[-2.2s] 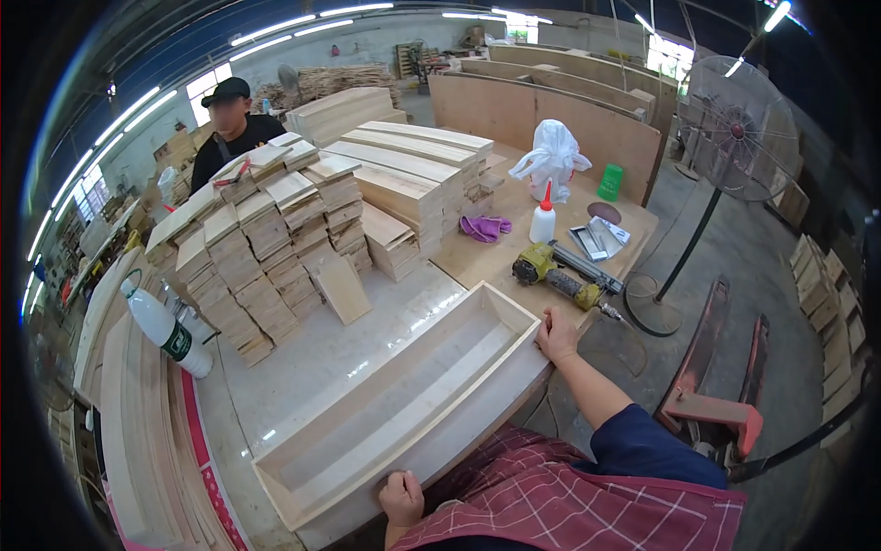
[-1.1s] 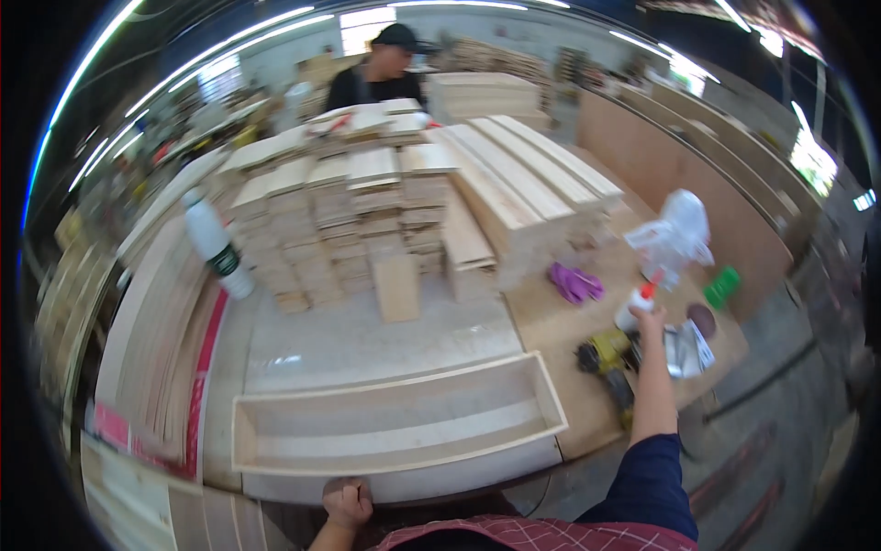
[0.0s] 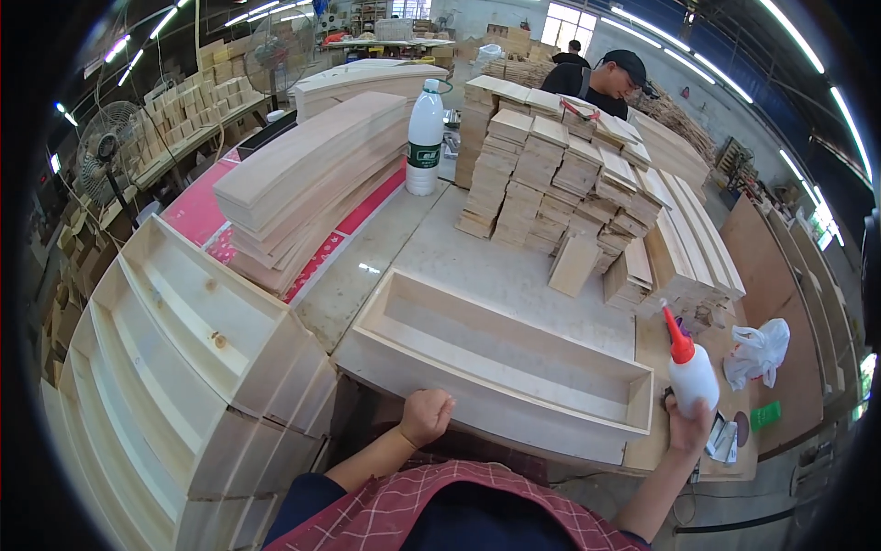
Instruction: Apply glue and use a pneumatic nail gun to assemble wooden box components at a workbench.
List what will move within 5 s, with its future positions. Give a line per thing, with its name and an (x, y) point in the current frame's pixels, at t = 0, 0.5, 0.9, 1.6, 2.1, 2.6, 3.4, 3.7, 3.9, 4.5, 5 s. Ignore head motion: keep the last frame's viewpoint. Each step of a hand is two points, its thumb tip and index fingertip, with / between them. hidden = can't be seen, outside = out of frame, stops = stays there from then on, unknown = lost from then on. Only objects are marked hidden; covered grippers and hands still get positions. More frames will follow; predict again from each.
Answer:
white glue bottle with red nozzle: (692, 376) (568, 302) (459, 257) (434, 257) (435, 261) (426, 283) (398, 311) (413, 296) (408, 303) (390, 322) (407, 333)
left hand: (451, 400)/(445, 401) (355, 349)/(356, 350) (363, 344)/(354, 332) (368, 348)/(355, 335) (368, 346)/(355, 334) (369, 347)/(358, 333) (372, 351)/(358, 332) (372, 350)/(359, 329) stops
right hand: (697, 404)/(703, 368) (604, 310)/(589, 291) (459, 267)/(495, 240) (432, 272)/(466, 235) (435, 275)/(468, 241) (433, 301)/(469, 261) (416, 338)/(446, 286) (422, 318)/(457, 273) (422, 326)/(455, 279) (404, 351)/(430, 295) (427, 363)/(449, 306)

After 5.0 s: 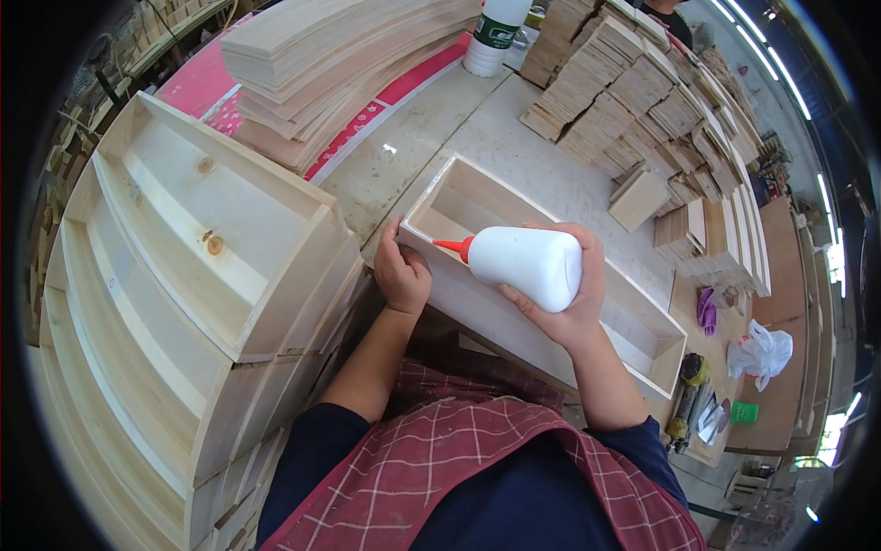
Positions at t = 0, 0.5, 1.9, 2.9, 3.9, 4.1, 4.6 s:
white glue bottle with red nozzle: (522, 263) (577, 318) (683, 436) (625, 227) (557, 176) (594, 204) (664, 273)
left hand: (406, 247)/(397, 218) (399, 247)/(386, 215) (370, 232)/(355, 212) (396, 245)/(377, 222) (406, 244)/(389, 222) (402, 244)/(387, 221) (389, 241)/(373, 219)
right hand: (506, 290)/(556, 228) (571, 343)/(625, 293) (679, 439)/(721, 427) (624, 239)/(668, 213) (552, 183)/(595, 149) (590, 215)/(631, 183) (655, 284)/(694, 262)

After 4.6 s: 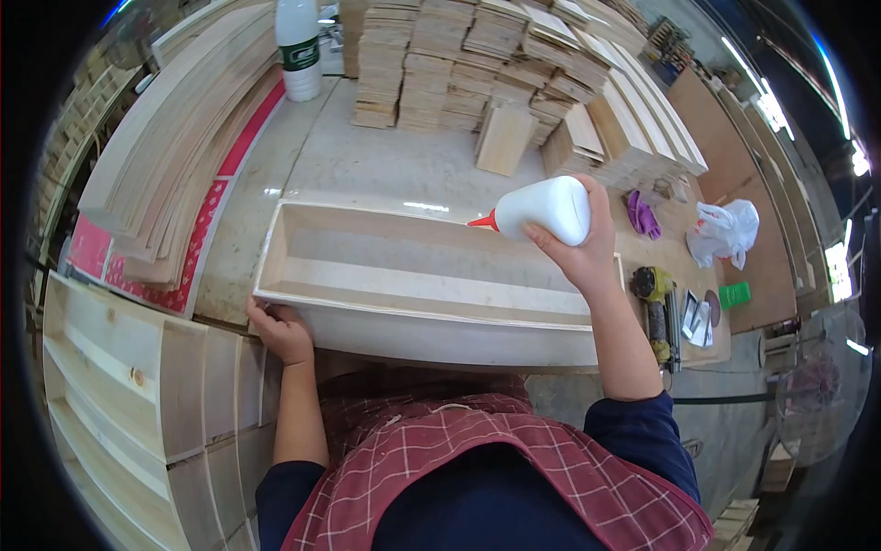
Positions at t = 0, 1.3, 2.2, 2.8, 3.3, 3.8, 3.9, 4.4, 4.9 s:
white glue bottle with red nozzle: (540, 211) (767, 280) (759, 319) (724, 274) (695, 266) (677, 254) stops
thin pinkish plywood panel: (158, 103) (158, 103) (158, 103) (158, 103) (158, 103) (130, 120) (169, 87) (168, 89) hidden
left hand: (275, 302)/(252, 290) (260, 299)/(239, 290) (253, 301)/(232, 290) (239, 309)/(206, 286) (91, 131)/(89, 131) (92, 227)/(78, 239) (132, 172)/(115, 186) (125, 171)/(127, 189) unknown
right hand: (527, 230)/(569, 181) (663, 276)/(697, 261) (672, 347)/(708, 322) (705, 270)/(694, 260) (669, 227)/(669, 232) (664, 262)/(663, 262) (689, 304)/(688, 305) (690, 298)/(684, 297) (673, 283)/(671, 270)

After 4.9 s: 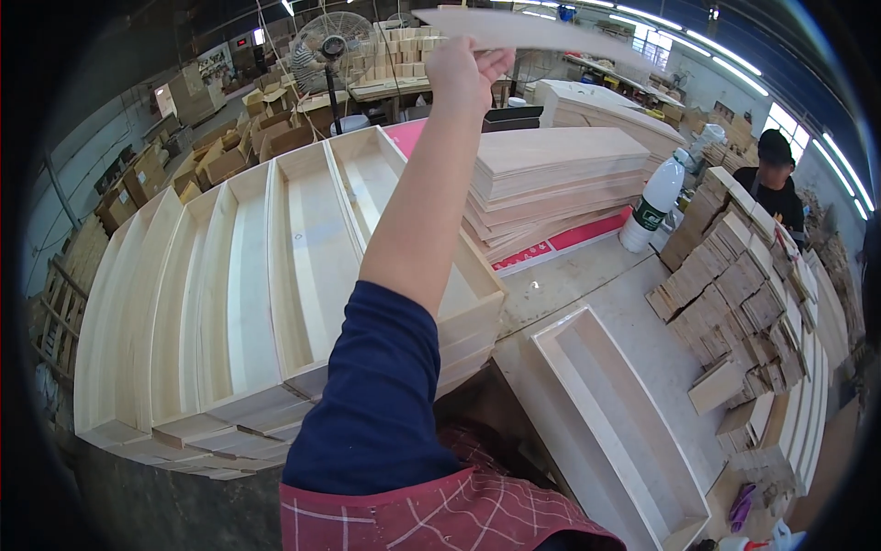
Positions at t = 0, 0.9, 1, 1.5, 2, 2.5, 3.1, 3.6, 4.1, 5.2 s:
thin pinkish plywood panel: (544, 34) (668, 431) (654, 442) (620, 443) (615, 440) (618, 436) (618, 430) (616, 427) (620, 430) (611, 419)
left hand: (471, 38)/(482, 37) (545, 275)/(563, 262) (540, 290)/(558, 273) (526, 315)/(529, 293) (524, 318)/(527, 297) (544, 328)/(536, 311) (562, 300)/(555, 271) (645, 528)/(695, 487) (639, 525)/(697, 496) (641, 536)/(685, 512)
right hand: outside outside outside outside/(676, 548) (670, 549)/(678, 543) outside/(687, 548) (676, 526)/(675, 526) (675, 518)/(691, 502) (691, 495)/(697, 483) (641, 542)/(663, 533)

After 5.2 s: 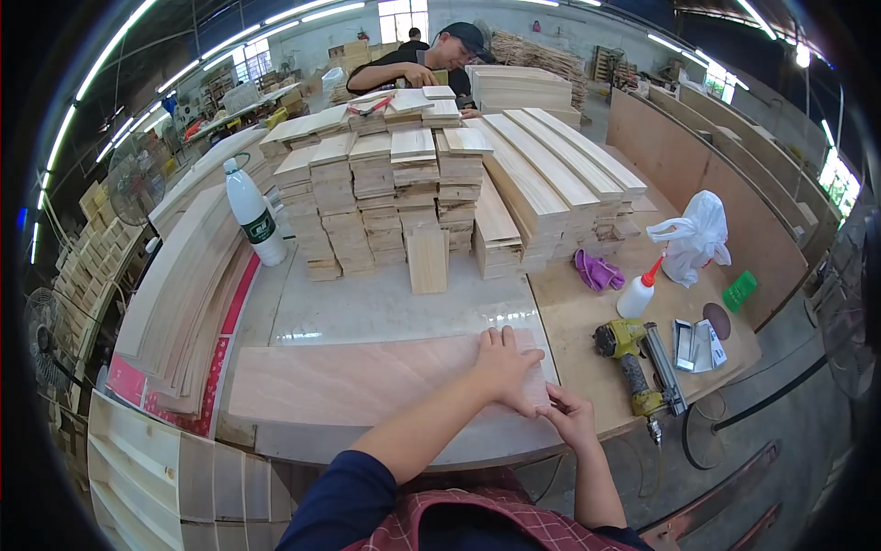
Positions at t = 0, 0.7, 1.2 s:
right hand: (539, 411)/(545, 384) (536, 320)/(533, 314) (534, 323)/(526, 325)

